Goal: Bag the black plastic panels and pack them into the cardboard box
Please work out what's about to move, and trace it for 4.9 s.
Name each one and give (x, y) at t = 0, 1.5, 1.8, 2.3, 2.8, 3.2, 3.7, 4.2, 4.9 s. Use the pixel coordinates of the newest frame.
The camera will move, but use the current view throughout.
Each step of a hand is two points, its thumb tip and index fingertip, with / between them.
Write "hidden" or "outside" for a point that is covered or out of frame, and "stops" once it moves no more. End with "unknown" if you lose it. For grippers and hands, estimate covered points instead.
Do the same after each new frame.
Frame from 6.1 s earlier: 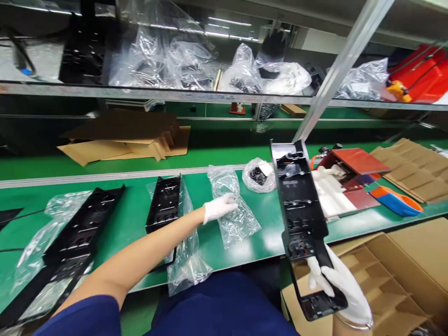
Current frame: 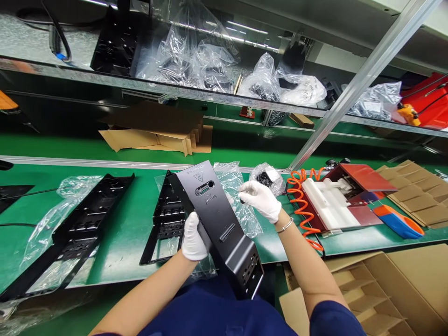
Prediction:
long black plastic panel: (221, 229) (227, 234) (227, 234) (229, 235) (207, 224) (225, 220) (291, 244) (389, 291) (387, 278)
small black plastic insert: (242, 200) (205, 189) (205, 192) (206, 194) hidden hidden hidden hidden hidden
left hand: (191, 211)/(212, 197) (200, 208)/(216, 200) (203, 212)/(214, 202) (200, 210)/(215, 202) (166, 197)/(203, 184) (181, 186)/(214, 177) (250, 227)/(252, 225) (241, 230)/(244, 226) (229, 229)/(233, 223)
right hand: (237, 195)/(238, 191) (201, 184)/(202, 173) (198, 185)/(201, 176) (204, 188)/(205, 174) (245, 214)/(239, 193) (258, 253)/(252, 246) (354, 298)/(340, 279) outside outside

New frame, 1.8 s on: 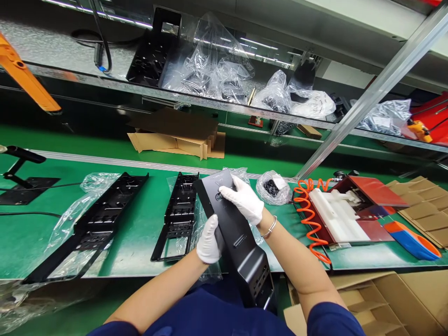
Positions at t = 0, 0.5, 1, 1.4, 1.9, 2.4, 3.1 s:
long black plastic panel: (237, 237) (239, 238) (218, 226) (234, 224) (298, 254) (402, 313) (400, 298)
left hand: (215, 214)/(225, 205) (212, 212)/(225, 205) (183, 196)/(215, 187) (197, 187)/(226, 181) (259, 232)/(260, 230) (250, 235)/(251, 231) (237, 233)/(241, 228)
right hand: (214, 187)/(215, 180) (218, 190)/(218, 178) (255, 218)/(248, 199) (265, 259)/(258, 253) (364, 315)/(349, 295) outside outside

